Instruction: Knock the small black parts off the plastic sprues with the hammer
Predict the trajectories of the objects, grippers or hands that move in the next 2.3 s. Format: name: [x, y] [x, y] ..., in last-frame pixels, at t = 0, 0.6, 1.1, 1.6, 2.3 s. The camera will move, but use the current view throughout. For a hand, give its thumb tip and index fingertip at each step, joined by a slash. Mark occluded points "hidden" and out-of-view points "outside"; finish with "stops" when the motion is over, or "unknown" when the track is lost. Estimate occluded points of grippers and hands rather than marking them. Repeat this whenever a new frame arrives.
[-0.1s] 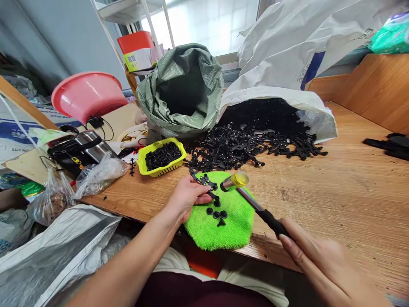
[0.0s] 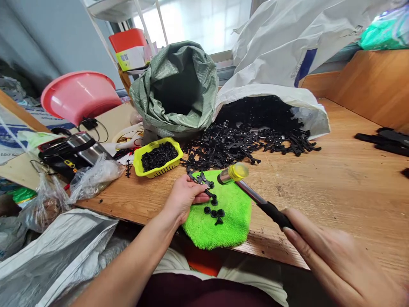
small hammer with yellow tip and black grip: [263, 204] [260, 203] [257, 212] [255, 209] [250, 210]
right hand: [298, 235]/[293, 246] [289, 228]/[278, 231] [285, 235]/[280, 244] [288, 235]/[278, 237] [292, 235]/[275, 231]

